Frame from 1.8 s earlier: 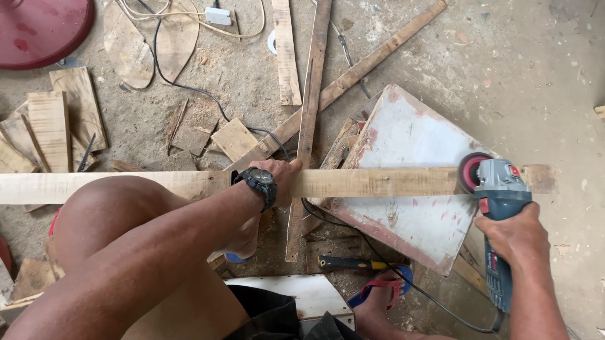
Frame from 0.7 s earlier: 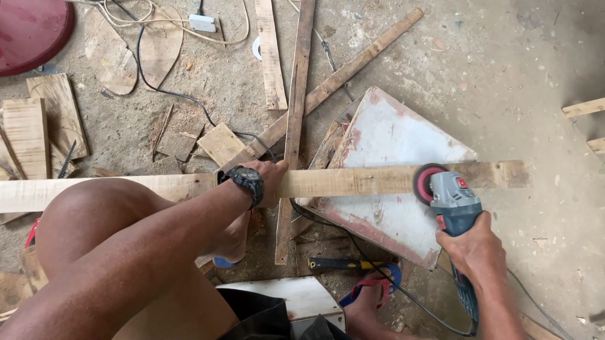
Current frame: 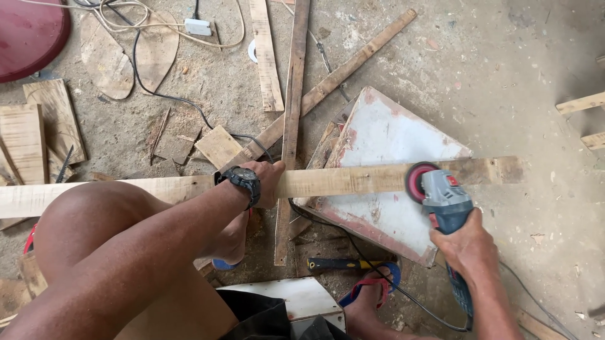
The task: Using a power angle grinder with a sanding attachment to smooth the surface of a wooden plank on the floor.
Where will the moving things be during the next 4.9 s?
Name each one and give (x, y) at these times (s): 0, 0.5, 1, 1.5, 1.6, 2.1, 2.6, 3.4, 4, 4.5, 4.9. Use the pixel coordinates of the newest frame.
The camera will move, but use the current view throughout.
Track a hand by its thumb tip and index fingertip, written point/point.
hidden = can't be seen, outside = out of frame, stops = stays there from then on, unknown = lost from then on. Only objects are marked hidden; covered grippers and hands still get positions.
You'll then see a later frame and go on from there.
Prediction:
blue angle grinder with sanding disc: (449, 210) (434, 207) (459, 209) (399, 199) (428, 197) (464, 195) (498, 191) (506, 200) (539, 258) (536, 268) (456, 236)
long pale wooden plank: (290, 183) (290, 183) (289, 184) (284, 181) (285, 183) (285, 184) (286, 185) (283, 186) (312, 175) (271, 192) (267, 194)
left hand: (265, 201)/(275, 177) (265, 202)/(275, 177) (266, 200)/(273, 175) (264, 194)/(270, 177) (262, 200)/(269, 177) (261, 203)/(270, 178) (261, 201)/(270, 178) (261, 202)/(268, 178) (298, 187)/(307, 165) (275, 214)/(281, 177) (254, 202)/(257, 182)
right hand: (436, 233)/(467, 218) (421, 234)/(449, 217) (438, 230)/(471, 220) (391, 223)/(416, 205) (414, 220)/(443, 204) (447, 217)/(478, 202) (477, 208)/(512, 201) (486, 219)/(520, 214) (509, 263)/(532, 260) (501, 276)/(532, 267) (437, 251)/(465, 243)

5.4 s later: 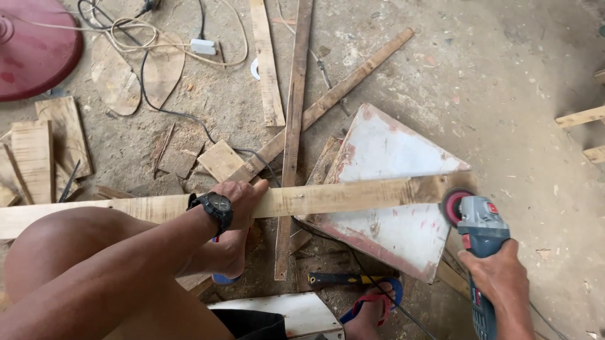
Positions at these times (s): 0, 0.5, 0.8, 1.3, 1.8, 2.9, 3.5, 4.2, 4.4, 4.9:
blue angle grinder with sanding disc: (485, 240) (456, 229) (502, 228) (446, 227) (456, 234) (487, 214) (493, 213) (488, 210) (454, 205) (485, 204)
right hand: (462, 255)/(496, 252) (438, 248)/(471, 234) (478, 244)/(515, 243) (432, 247)/(460, 233) (437, 252)/(470, 239) (464, 232)/(498, 226) (471, 230)/(508, 226) (466, 228)/(499, 220) (438, 225)/(468, 211) (463, 223)/(495, 213)

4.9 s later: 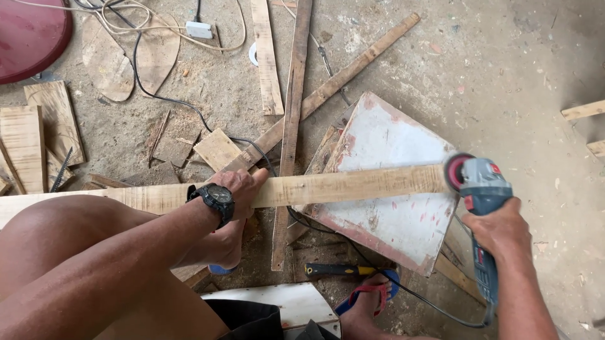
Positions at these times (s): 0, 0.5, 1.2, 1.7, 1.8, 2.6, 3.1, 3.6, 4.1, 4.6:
blue angle grinder with sanding disc: (488, 199) (502, 201) (512, 192) (504, 194) (514, 197) (531, 218) (485, 237) (507, 229) (518, 218) (517, 219)
right hand: (465, 217)/(497, 208) (478, 217)/(511, 210) (486, 209)/(523, 207) (481, 210)/(514, 204) (488, 212)/(523, 211) (502, 229)/(536, 232) (464, 246)/(495, 240) (479, 242)/(512, 238) (491, 231)/(526, 231) (490, 231)/(524, 232)

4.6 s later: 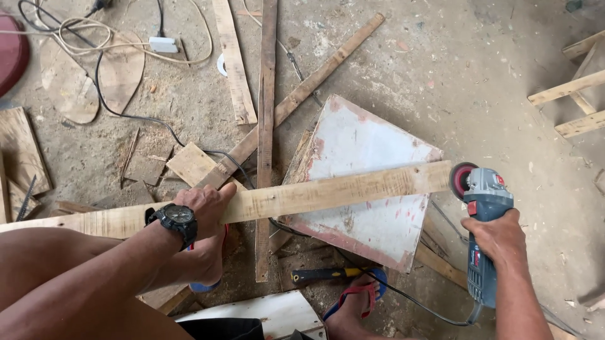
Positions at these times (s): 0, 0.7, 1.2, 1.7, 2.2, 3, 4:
blue angle grinder with sanding disc: (489, 208) (464, 207) (485, 196) (422, 209) (451, 215) (426, 214) (444, 191)
right hand: (465, 223)/(497, 220) (445, 227)/(474, 214) (463, 211)/(496, 209) (411, 232)/(440, 208) (431, 234)/(463, 219) (413, 234)/(441, 221) (427, 212)/(455, 194)

